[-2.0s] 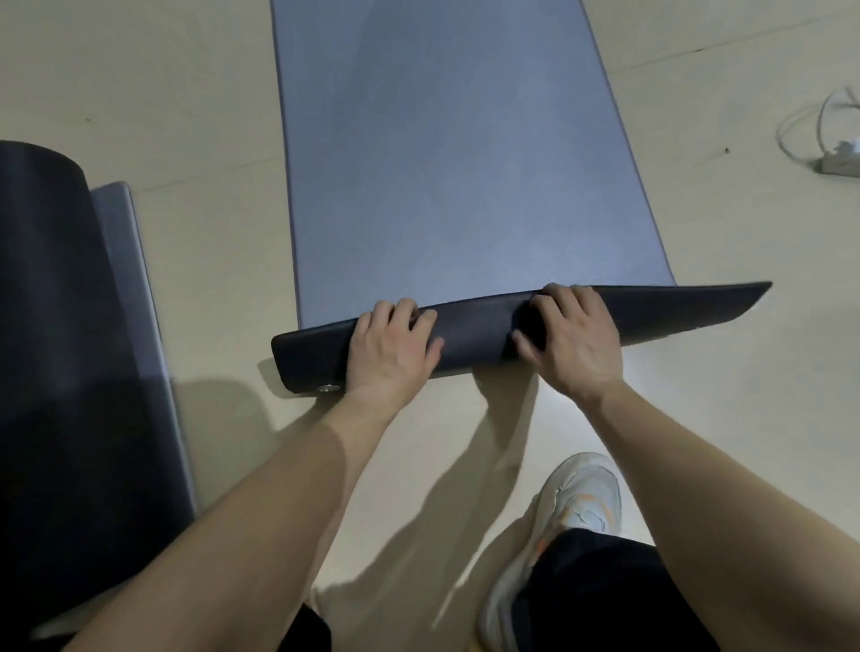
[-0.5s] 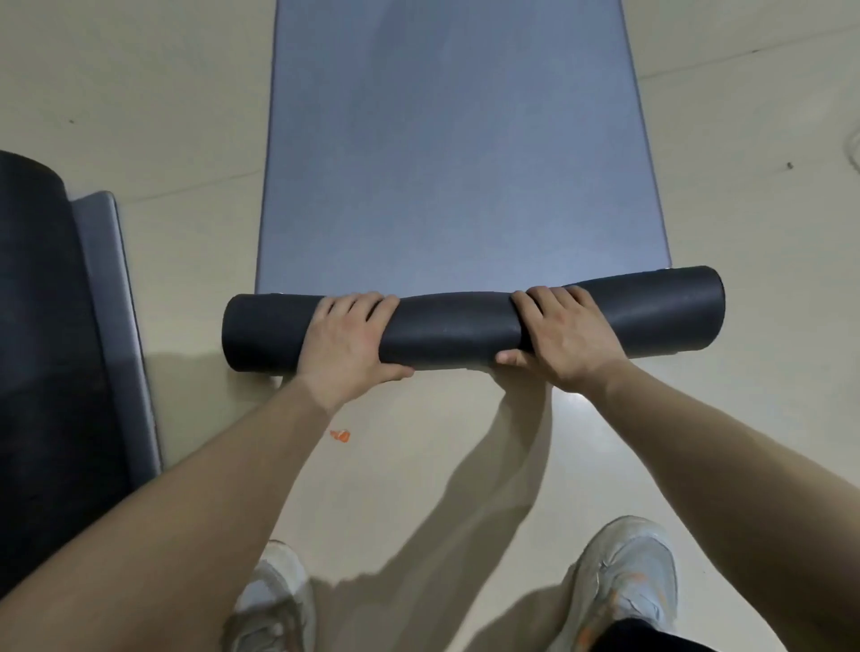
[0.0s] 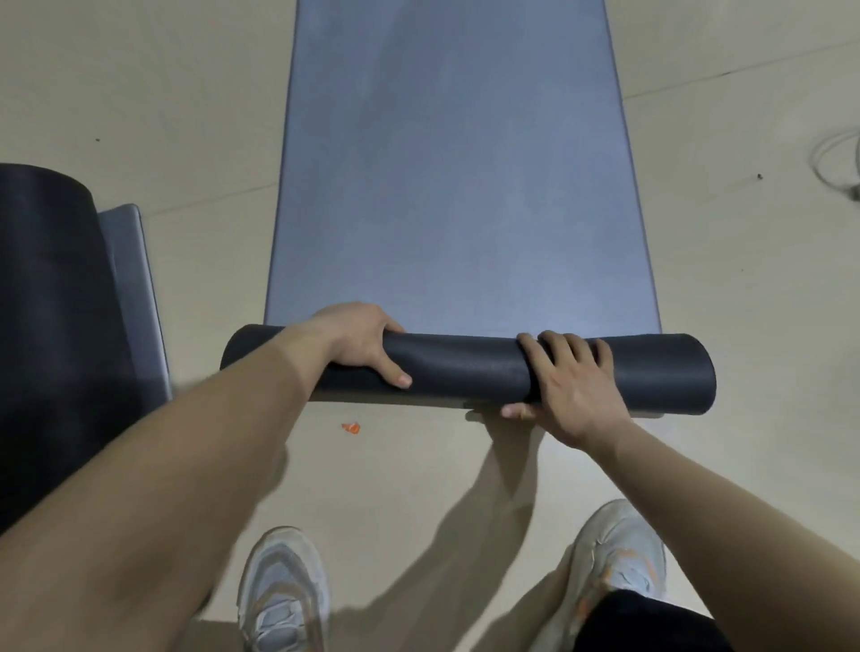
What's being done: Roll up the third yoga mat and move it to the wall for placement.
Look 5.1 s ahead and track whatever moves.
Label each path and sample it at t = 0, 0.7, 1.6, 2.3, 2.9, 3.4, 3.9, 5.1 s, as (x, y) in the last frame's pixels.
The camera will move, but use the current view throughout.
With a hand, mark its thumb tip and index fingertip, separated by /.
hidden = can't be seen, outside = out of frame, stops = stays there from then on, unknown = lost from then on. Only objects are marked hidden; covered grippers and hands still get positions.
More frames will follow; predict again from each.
black and blue-gray yoga mat: (468, 309) (465, 265) (471, 285) (459, 297) (453, 308) (444, 248) (452, 337) (462, 343)
left hand: (413, 384)/(406, 356) (405, 335)/(411, 255) (404, 320)/(388, 263) (395, 374)/(390, 300) (414, 377)/(368, 295) (397, 334)/(375, 231) (375, 409)/(390, 324) (411, 407)/(390, 314)
right hand: (500, 414)/(525, 343) (506, 333)/(520, 262) (533, 379)/(536, 297) (525, 376)/(503, 297) (503, 356)/(509, 280) (474, 310)/(484, 208) (499, 412)/(484, 317) (515, 398)/(499, 295)

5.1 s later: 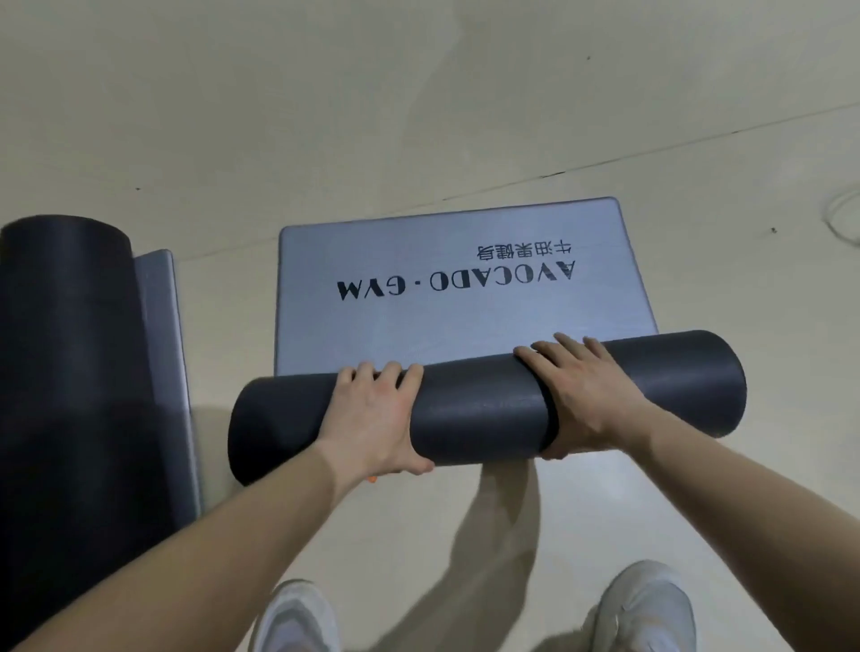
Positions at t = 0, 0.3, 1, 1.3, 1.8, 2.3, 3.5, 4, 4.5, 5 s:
black and blue-gray yoga mat: (484, 397) (480, 370) (474, 370) (477, 395) (469, 339) (466, 335) (462, 345) (461, 346) (396, 400) (403, 384)
left hand: (432, 462)/(412, 365) (438, 398)/(405, 322) (409, 418)/(390, 331) (414, 436)/(394, 350) (396, 397)/(392, 300) (393, 377)/(390, 287) (304, 349)/(205, 356) (309, 358)/(201, 378) (387, 374)/(304, 370) (390, 359)/(307, 359)
right hand: (538, 455)/(521, 349) (539, 446)/(531, 336) (508, 416)/(494, 314) (516, 494)/(504, 362) (508, 387)/(488, 285) (593, 315)/(614, 278) (593, 349)/(677, 324) (485, 396)/(473, 291) (391, 408)/(439, 368) (421, 379)/(439, 383)

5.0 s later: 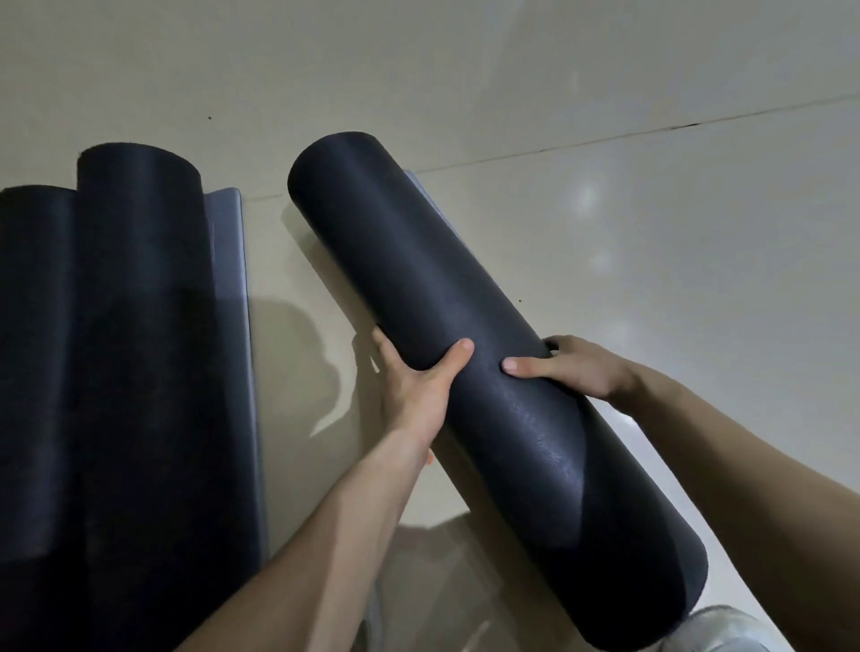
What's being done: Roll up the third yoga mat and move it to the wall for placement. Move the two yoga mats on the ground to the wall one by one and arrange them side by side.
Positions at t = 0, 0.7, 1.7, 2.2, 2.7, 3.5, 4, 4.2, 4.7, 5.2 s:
black and blue-gray yoga mat: (477, 370) hidden hidden hidden hidden outside outside outside outside hidden

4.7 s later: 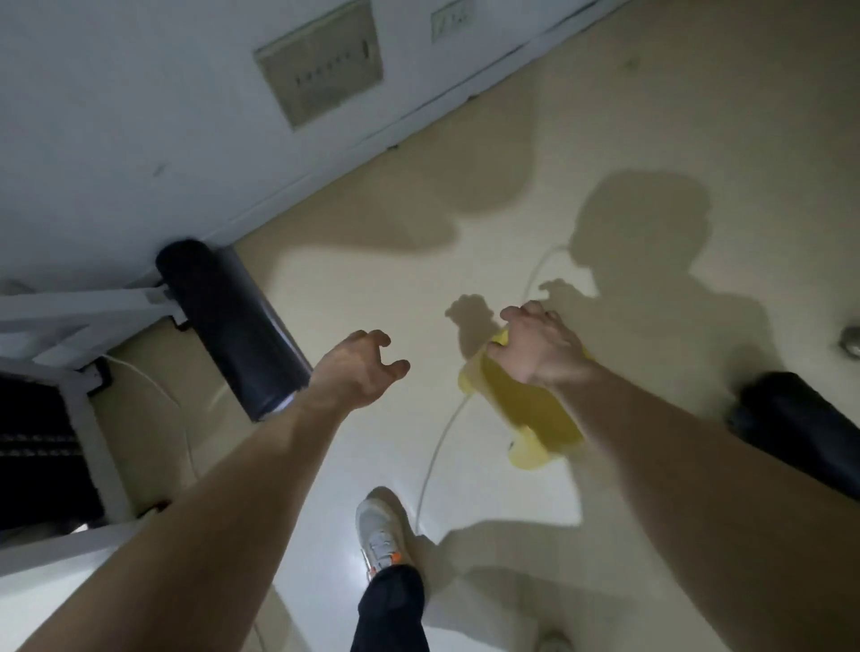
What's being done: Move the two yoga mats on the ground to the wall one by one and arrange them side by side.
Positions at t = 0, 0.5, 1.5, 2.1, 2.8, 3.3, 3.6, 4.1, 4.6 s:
black and blue-gray yoga mat: (793, 437) (793, 437) outside outside outside (853, 608) (845, 605) outside outside
left hand: (404, 359)/(385, 339) (813, 600)/(777, 550) (791, 459)/(743, 438) (803, 473)/(745, 429) (854, 545)/(829, 486) outside/(811, 552) (836, 619)/(817, 560) outside/(828, 623) outside
right hand: (488, 340)/(504, 315) outside outside outside outside outside outside/(837, 624) outside outside

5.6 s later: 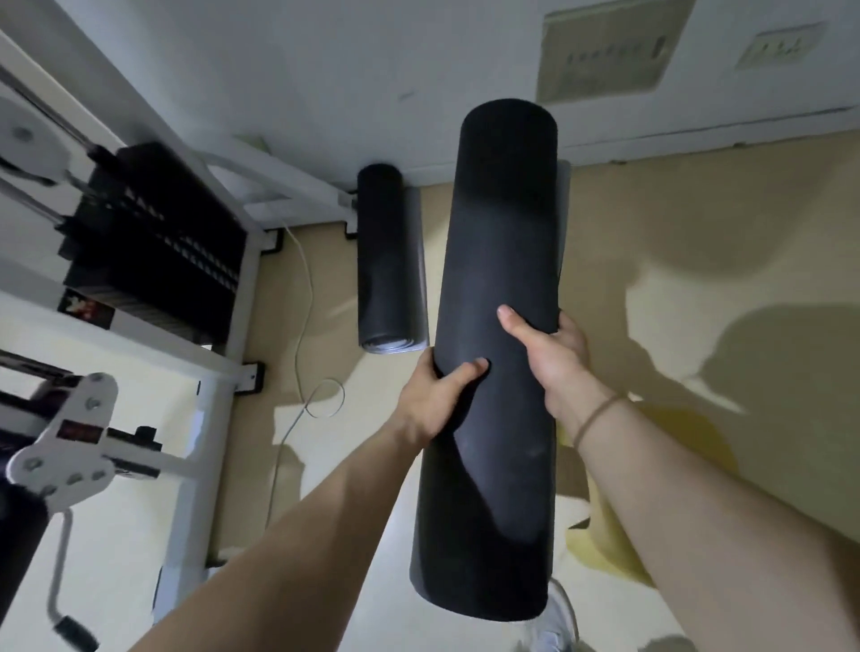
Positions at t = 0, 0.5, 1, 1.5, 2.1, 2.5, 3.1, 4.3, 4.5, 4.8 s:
black and blue-gray yoga mat: (494, 356) (454, 265) (441, 260) (434, 253) (428, 243) stops
left hand: (491, 365)/(464, 351) (436, 238)/(427, 244) (443, 252)/(411, 253) (428, 246)/(421, 245) (470, 184)/(461, 179) (680, 349)/(663, 321) outside outside outside outside
right hand: (495, 311)/(518, 310) (443, 210)/(455, 212) (434, 230)/(445, 233) (439, 240)/(457, 240) (544, 188)/(563, 183) (785, 409)/(816, 397) outside outside outside outside

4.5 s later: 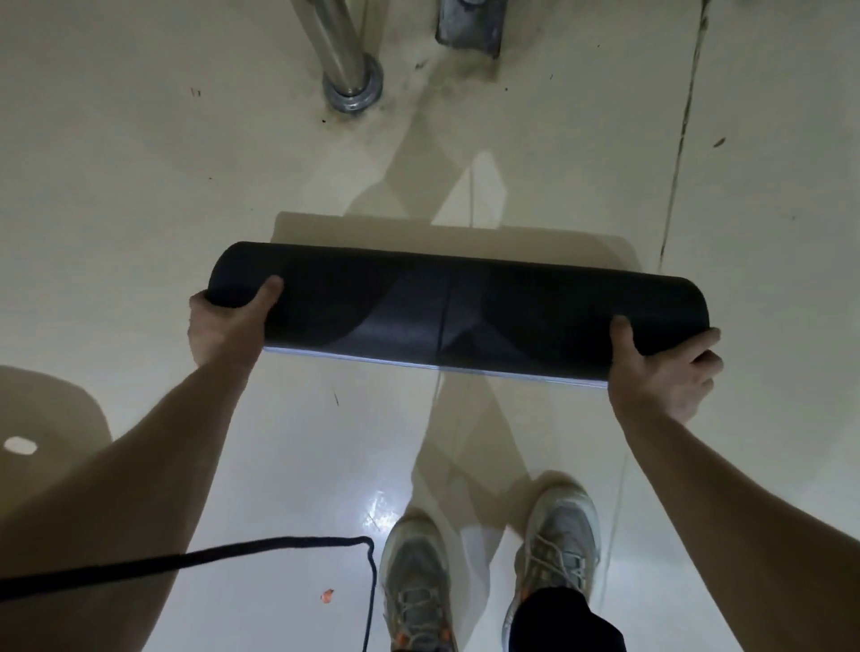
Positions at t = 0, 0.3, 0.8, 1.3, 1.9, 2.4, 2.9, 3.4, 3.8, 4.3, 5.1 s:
black and blue-gray yoga mat: (457, 315) (458, 315) (465, 304) (453, 309) (373, 364) hidden hidden hidden hidden outside outside
left hand: (274, 281)/(226, 296) (289, 310)/(220, 279) (466, 317)/(420, 273) (468, 308)/(403, 296) (351, 370)/(319, 345) unknown
right hand: (614, 319)/(711, 334) (589, 328)/(708, 354) (473, 297)/(497, 335) (462, 288)/(484, 324) (349, 343)/(391, 349) unknown

